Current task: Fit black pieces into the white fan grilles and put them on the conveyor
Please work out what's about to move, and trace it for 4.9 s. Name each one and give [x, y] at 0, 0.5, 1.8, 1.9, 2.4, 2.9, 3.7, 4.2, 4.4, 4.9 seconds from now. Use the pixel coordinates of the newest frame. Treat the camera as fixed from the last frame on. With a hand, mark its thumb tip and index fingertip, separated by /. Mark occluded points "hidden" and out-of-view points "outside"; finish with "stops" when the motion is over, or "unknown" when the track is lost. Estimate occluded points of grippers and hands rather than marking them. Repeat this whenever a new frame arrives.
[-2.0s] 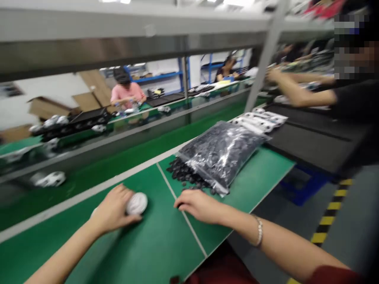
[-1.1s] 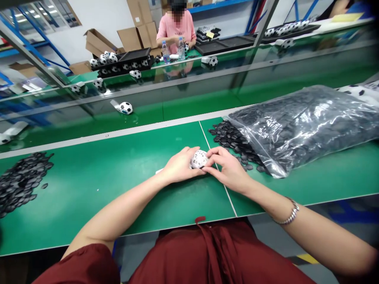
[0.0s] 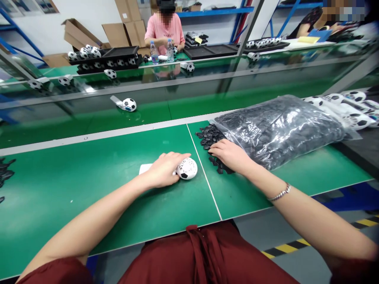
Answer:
white soccer-ball handheld fan: [185, 169] [182, 172] [179, 170] [179, 171] [176, 169] [176, 169] [177, 168] [164, 169] [159, 174] [159, 176]
small black plastic piece: hidden [199, 163] [181, 178] [182, 179] [175, 178] [176, 179] hidden hidden hidden hidden
small black plastic piece: hidden hidden [212, 159] [212, 160] [201, 165] [184, 181] [184, 178] [168, 179] [161, 180] [160, 180]
left hand: [176, 174]/[191, 156] [181, 183]/[188, 158] [184, 182]/[187, 160] [186, 183]/[188, 162] [185, 184]/[191, 168] [186, 186]/[193, 167] [187, 185]/[191, 168] [172, 184]/[173, 160] [165, 186]/[173, 164] [170, 187]/[174, 165]
right hand: [213, 153]/[210, 152] [201, 163]/[198, 163] [217, 156]/[216, 157] [215, 160]/[212, 159] [204, 165]/[200, 164] [188, 180]/[184, 182] [198, 153]/[198, 153] [202, 151]/[199, 150] [193, 161]/[188, 162] [177, 177]/[175, 180]

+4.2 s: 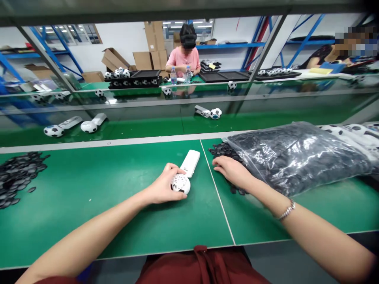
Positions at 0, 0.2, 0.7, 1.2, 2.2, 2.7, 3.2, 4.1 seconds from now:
white soccer-ball handheld fan: [184, 179] [179, 183] [179, 185] [179, 183] [163, 114] [175, 117] stops
white soccer-ball handheld fan: [92, 124] [92, 124] [92, 124] [92, 124] [92, 124] [135, 113] [154, 147] [202, 185]
small black plastic piece: [181, 190] [175, 191] [173, 190] [176, 191] hidden hidden hidden hidden
left hand: [185, 196]/[187, 173] [178, 197]/[187, 177] [183, 199]/[188, 178] [185, 194]/[188, 179] [172, 122]/[166, 117] [143, 126]/[139, 121] [161, 166]/[158, 152] [200, 199]/[194, 177]
right hand: [215, 167]/[212, 166] [207, 176]/[201, 176] [191, 190]/[189, 192] [187, 189]/[191, 191] unknown

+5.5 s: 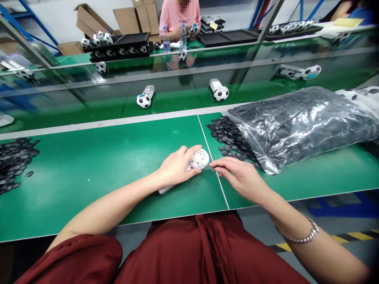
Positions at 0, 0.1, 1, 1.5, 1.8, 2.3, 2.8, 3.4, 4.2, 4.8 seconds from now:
white soccer-ball handheld fan: [197, 160] [197, 160] [196, 161] [198, 159] [196, 160] [191, 158] stops
small black plastic piece: [211, 166] [211, 164] [201, 168] [200, 168] [199, 168] [184, 165] [185, 163] [184, 166] hidden hidden
small black plastic piece: hidden hidden hidden hidden hidden [211, 157] [196, 164] [196, 167] [187, 168] hidden
small black plastic piece: hidden hidden hidden hidden hidden hidden hidden hidden [215, 155] [199, 168]
left hand: [200, 170]/[200, 147] [200, 171]/[201, 147] [203, 171]/[203, 148] [202, 170]/[203, 149] [193, 169]/[197, 148] [190, 170]/[197, 147] [200, 171]/[197, 149] [199, 174]/[198, 150] [194, 176]/[202, 157] [201, 174]/[204, 158]
right hand: [218, 168]/[210, 164] [219, 166]/[212, 165] [206, 168]/[206, 170] [203, 167]/[205, 153] [219, 149]/[218, 147] [214, 157]/[211, 156] [199, 164]/[200, 163] [218, 151]/[217, 150] [218, 155]/[214, 154] [200, 167]/[202, 168]

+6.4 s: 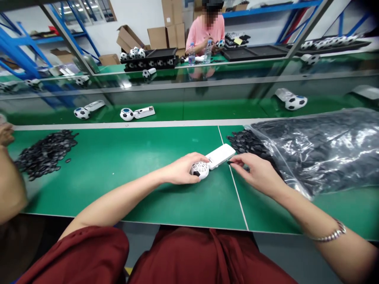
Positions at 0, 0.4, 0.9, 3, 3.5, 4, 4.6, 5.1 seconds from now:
white soccer-ball handheld fan: [204, 166] [204, 168] [203, 168] [299, 100] stops
white soccer-ball handheld fan: [134, 114] [134, 114] [134, 114] [205, 143] [194, 142] [209, 150] [248, 171] [247, 171]
small black plastic piece: [229, 162] [211, 172] [206, 174] hidden hidden hidden hidden hidden
small black plastic piece: hidden hidden hidden hidden hidden hidden [238, 177] [223, 183]
left hand: [201, 181]/[211, 163] [201, 179]/[210, 162] [205, 178]/[210, 164] [192, 140]/[186, 153] [174, 151]/[189, 149] unknown
right hand: [233, 165]/[230, 163] [216, 175]/[211, 175] [207, 173]/[209, 172] [253, 181]/[247, 180] [246, 176]/[243, 168] [242, 173]/[241, 169] [247, 177]/[246, 180] [226, 183]/[228, 186]

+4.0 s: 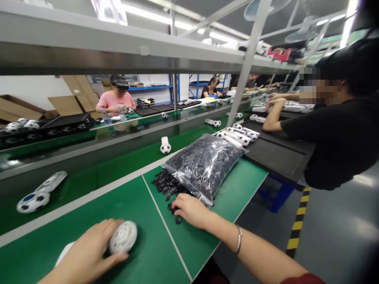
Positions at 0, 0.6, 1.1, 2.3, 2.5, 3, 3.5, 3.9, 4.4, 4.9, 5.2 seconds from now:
white soccer-ball handheld fan: [103, 238] [113, 259] [85, 282] [101, 271] [95, 276] outside [85, 278] [96, 270] [91, 277] outside outside
small black plastic piece: hidden [167, 227] [151, 252] [135, 254] [136, 255] [136, 252] hidden hidden hidden hidden hidden
small black plastic piece: hidden hidden hidden [162, 227] [152, 243] [146, 252] [147, 251] [140, 261] hidden hidden hidden
small black plastic piece: hidden hidden hidden hidden hidden hidden hidden hidden [161, 222] [141, 261] [141, 257]
right hand: [173, 217]/[171, 213] [173, 222]/[174, 224] [153, 248]/[157, 250] [165, 228]/[161, 228] [158, 242]/[153, 247] [149, 250]/[147, 241] [148, 251]/[143, 231] [170, 211]/[168, 209] [163, 222]/[161, 222] [144, 258]/[145, 262] [143, 255]/[146, 254]

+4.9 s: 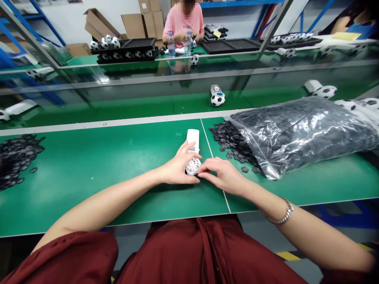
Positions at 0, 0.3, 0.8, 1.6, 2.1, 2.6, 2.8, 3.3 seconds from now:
small black plastic piece: [197, 174] [196, 172] [194, 173] [176, 167] hidden hidden hidden hidden
left hand: [197, 183]/[201, 161] [196, 178]/[202, 161] [192, 177]/[202, 163] [181, 175]/[191, 158] [194, 176]/[192, 160] [195, 175]/[192, 160] [193, 174]/[191, 160] [191, 171]/[191, 161]
right hand: [200, 174]/[200, 177] [199, 172]/[201, 173] [220, 159]/[220, 158] [198, 168]/[196, 170] [192, 167]/[193, 170] [191, 167]/[196, 168] [190, 167]/[195, 168] [189, 167]/[193, 165]

